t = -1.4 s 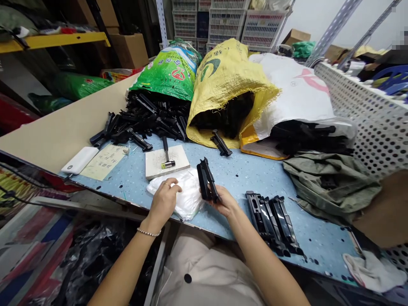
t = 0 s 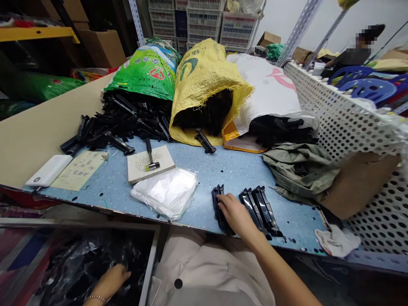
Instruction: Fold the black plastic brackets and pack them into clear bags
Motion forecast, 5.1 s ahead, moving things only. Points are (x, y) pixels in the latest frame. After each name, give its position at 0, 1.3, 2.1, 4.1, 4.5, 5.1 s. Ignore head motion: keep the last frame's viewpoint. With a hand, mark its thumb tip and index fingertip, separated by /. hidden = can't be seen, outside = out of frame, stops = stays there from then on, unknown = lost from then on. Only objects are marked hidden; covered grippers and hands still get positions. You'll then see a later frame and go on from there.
black plastic bracket: (220, 208) (191, 170) (193, 177) (128, 275) hidden hidden
black plastic bracket: (252, 212) (252, 212) (252, 212) (249, 210) (229, 211) (218, 191)
clear plastic bag: hidden (168, 192) (174, 194) (127, 254) hidden hidden
right hand: (225, 205)/(218, 196) (191, 181)/(190, 185) (194, 188)/(191, 191) (243, 203)/(232, 191) (240, 200)/(233, 199) (223, 204)/(218, 202)

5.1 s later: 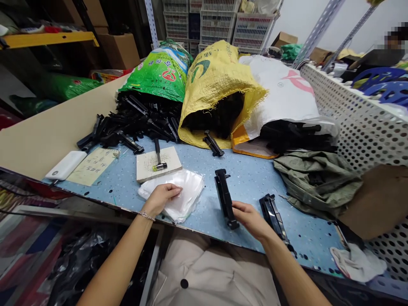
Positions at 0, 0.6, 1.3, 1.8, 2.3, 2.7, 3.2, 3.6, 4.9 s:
black plastic bracket: (225, 198) (202, 183) (159, 233) hidden hidden hidden hidden hidden hidden
black plastic bracket: (275, 222) (275, 222) (275, 222) (257, 215) (233, 202) (197, 181) (194, 178) (202, 199) hidden
clear plastic bag: (178, 191) (177, 193) (159, 230) hidden hidden hidden hidden hidden hidden
left hand: (183, 191)/(178, 194) (167, 193)/(178, 188) (163, 263)/(172, 254) unknown
right hand: (230, 211)/(224, 209) (204, 200)/(202, 203) (221, 225)/(208, 214) (268, 215)/(265, 213) (240, 210)/(238, 213) (197, 191)/(192, 193) (196, 188)/(195, 191) (205, 207)/(199, 211) (219, 151)/(216, 155)

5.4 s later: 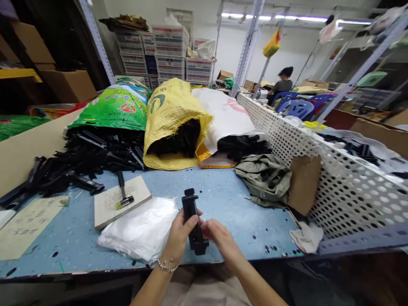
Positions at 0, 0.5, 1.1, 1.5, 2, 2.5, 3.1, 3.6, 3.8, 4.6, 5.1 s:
black plastic bracket: (193, 221) (209, 222) (209, 223) (222, 220) stops
black plastic bracket: hidden hidden hidden (241, 160) (210, 194) (189, 193) (204, 227) stops
black plastic bracket: hidden hidden hidden hidden hidden hidden (209, 157) (196, 211) (195, 213) (186, 204) (184, 205)
left hand: (195, 218)/(196, 209) (206, 214)/(203, 212) (202, 213)/(198, 204) (203, 204)/(200, 197) (206, 192)/(208, 195) unknown
right hand: (208, 223)/(202, 231) (209, 221)/(208, 217) (228, 159)/(230, 151) (239, 168)/(237, 162) (212, 187)/(210, 183) (195, 220)/(194, 220) (211, 161)/(207, 158) (211, 189)/(206, 184) (204, 193)/(201, 191) (195, 227)/(195, 225) (196, 225)/(193, 222)

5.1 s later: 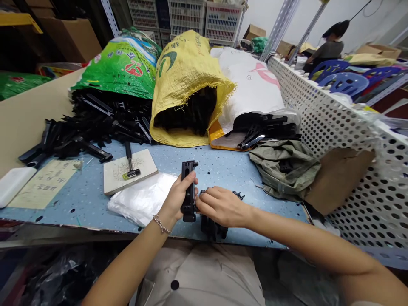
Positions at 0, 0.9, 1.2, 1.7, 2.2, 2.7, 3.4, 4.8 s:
black plastic bracket: (224, 226) (224, 226) (224, 226) (224, 226) (224, 226) (229, 214) (237, 193) (237, 193)
black plastic bracket: (189, 190) (184, 191) (184, 187) (189, 201) (185, 195) (186, 203) (210, 201) (210, 201)
black plastic bracket: hidden hidden hidden hidden hidden hidden (242, 138) (186, 200)
left hand: (196, 173)/(196, 181) (192, 172)/(193, 180) (195, 177)/(187, 176) (194, 177)/(198, 189) (191, 177)/(190, 183) (189, 188)/(186, 184) (192, 187)/(186, 174) (188, 187)/(185, 178)
right hand: (201, 211)/(198, 207) (197, 217)/(194, 207) (196, 206)/(197, 216) (197, 222)/(199, 216) (199, 219)/(197, 212) (232, 207)/(232, 199) (238, 143)/(232, 138) (226, 160)/(223, 157)

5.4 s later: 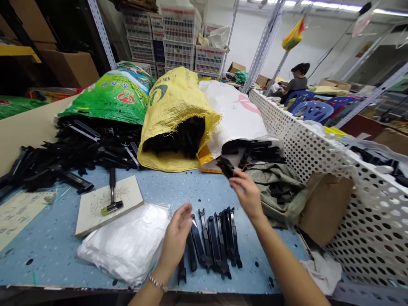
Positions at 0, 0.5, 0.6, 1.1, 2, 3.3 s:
black plastic bracket: (226, 167) (188, 244) (182, 241) (172, 246) (167, 252) (183, 223)
left hand: (190, 216)/(188, 205) (198, 231)/(196, 228) (192, 230)/(191, 227) (181, 231)/(182, 223) (176, 236)/(178, 227) (153, 259)/(151, 257)
right hand: (233, 185)/(227, 180) (198, 211)/(197, 206) (193, 211)/(192, 210) (186, 288)/(179, 279) (178, 297)/(182, 284) (193, 258)/(189, 240)

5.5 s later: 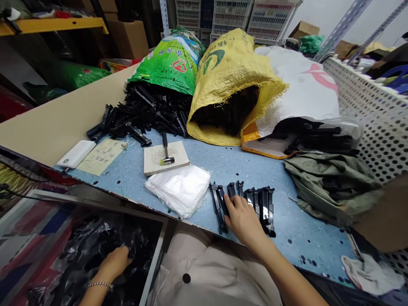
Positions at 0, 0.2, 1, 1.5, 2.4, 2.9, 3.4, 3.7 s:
black plastic bracket: (236, 192) (236, 192) (236, 192) (236, 192) (236, 192) (225, 208) (221, 184) (196, 176)
black plastic bracket: (219, 207) (217, 207) (200, 180) (202, 196) (169, 198) hidden hidden hidden
clear plastic bag: hidden (181, 187) (180, 189) (181, 190) (171, 199) hidden hidden hidden
right hand: (229, 214)/(225, 197) (231, 214)/(223, 197) (201, 184)/(199, 183) (202, 200)/(202, 206) (197, 225)/(184, 211) (238, 195)/(226, 194) (222, 200)/(216, 199) (200, 193)/(198, 194)

